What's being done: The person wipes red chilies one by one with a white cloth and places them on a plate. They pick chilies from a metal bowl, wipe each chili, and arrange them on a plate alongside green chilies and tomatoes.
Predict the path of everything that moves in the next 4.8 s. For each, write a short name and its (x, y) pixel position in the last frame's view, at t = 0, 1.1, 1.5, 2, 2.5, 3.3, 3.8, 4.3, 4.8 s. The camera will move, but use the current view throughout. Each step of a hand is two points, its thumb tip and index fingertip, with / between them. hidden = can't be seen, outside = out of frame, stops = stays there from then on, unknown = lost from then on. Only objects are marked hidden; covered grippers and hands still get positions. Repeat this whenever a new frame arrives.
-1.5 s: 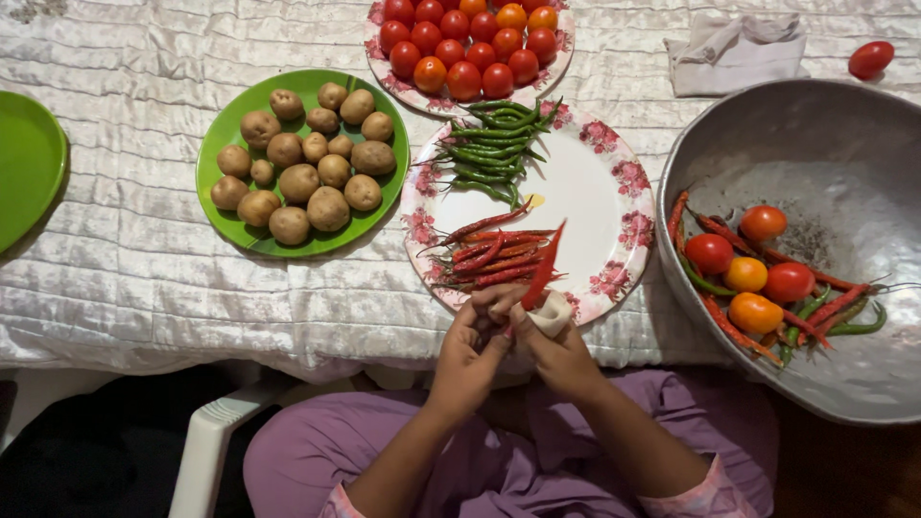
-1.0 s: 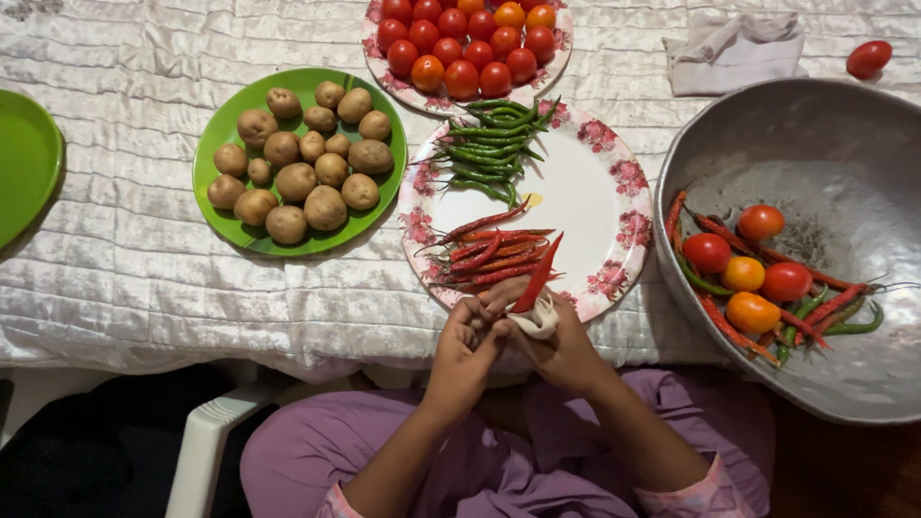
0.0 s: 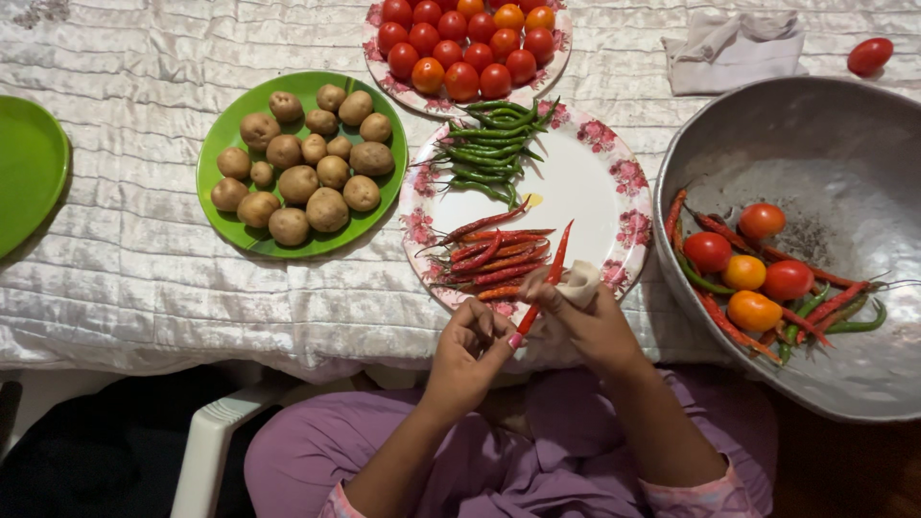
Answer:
long red chili: (551, 281) (531, 293) (545, 288) (552, 300) (531, 306) (550, 295) (519, 302) (548, 292) (503, 265)
small white wiping cloth: (578, 283) (568, 302) (570, 299) (621, 274) (551, 310) (585, 290) (541, 313) (608, 275) (624, 274)
left hand: (514, 337)/(487, 333) (519, 342)/(529, 340) (515, 342)/(514, 340) (522, 341)/(516, 336) (509, 332)/(512, 322) (520, 339)/(515, 333) (505, 334)/(513, 307) (511, 331)/(508, 318) (465, 295)/(462, 275)
right hand: (544, 289)/(533, 290) (525, 318)/(514, 303) (529, 309)/(519, 311) (581, 269)/(567, 281) (508, 324)/(495, 299) (550, 287)/(535, 298) (501, 329)/(492, 310) (569, 269)/(552, 275) (585, 265)/(569, 267)

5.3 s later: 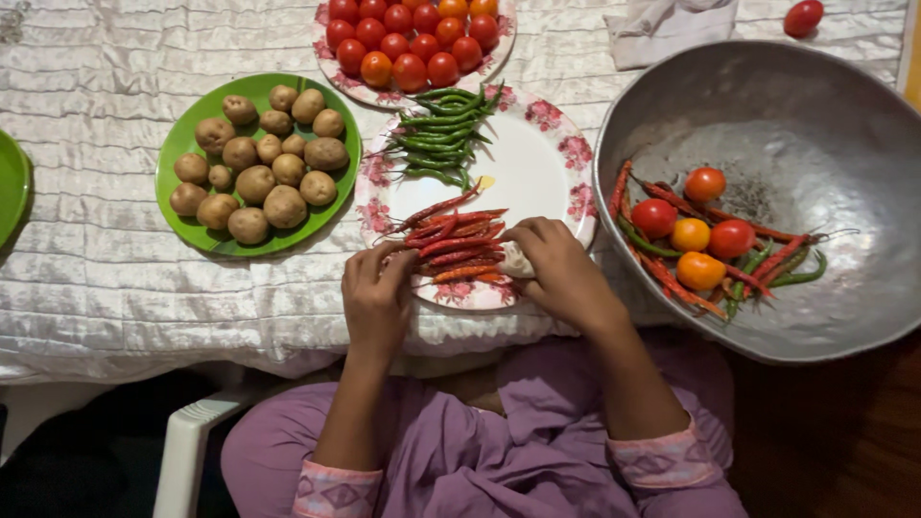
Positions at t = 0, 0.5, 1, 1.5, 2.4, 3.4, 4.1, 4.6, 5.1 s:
long red chili: (455, 245) (436, 254) stops
wrinkled red chili: (619, 189) (619, 189) (619, 189) (570, 216) (460, 277) (475, 283) (500, 301) (496, 329) (487, 305)
small white wiping cloth: (515, 260) (527, 251) (516, 239) (516, 247) (514, 267) (484, 296) (509, 291) (547, 280) (538, 270)
left hand: (410, 272)/(412, 252) (434, 260)/(442, 239) (633, 200)/(645, 182) (631, 186)/(632, 180) (444, 297)/(454, 285) (435, 321)/(427, 301) (454, 352)/(437, 319) (457, 356)/(440, 332) (443, 335)/(433, 320)
right hand: (508, 274)/(505, 234) (533, 267)/(522, 223) (526, 260)/(526, 221) (524, 257)/(526, 215) (493, 266)/(459, 254) (447, 299)/(440, 284) (485, 298)/(486, 326) (532, 286)/(536, 313) (545, 256)/(523, 249)

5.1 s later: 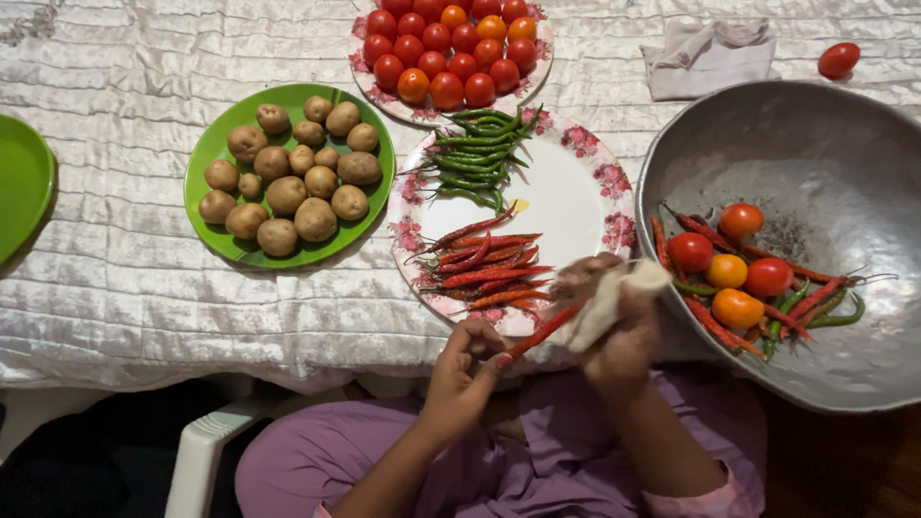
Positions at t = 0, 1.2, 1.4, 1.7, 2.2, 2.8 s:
wrinkled red chili: (548, 328) (543, 334) (547, 332) (528, 316) (534, 298) (519, 293)
small white wiping cloth: (616, 298) (598, 296) (634, 287) (639, 288) (534, 335) (521, 342)
left hand: (507, 357)/(497, 341) (510, 357)/(495, 349) (507, 356)/(496, 347) (480, 335)/(469, 330) (496, 345)/(481, 334) (495, 341)/(486, 328)
right hand: (626, 284)/(599, 276) (592, 265)/(575, 260) (632, 253)/(620, 249) (641, 253)/(625, 252) (512, 335)/(494, 303) (536, 340)/(487, 298)

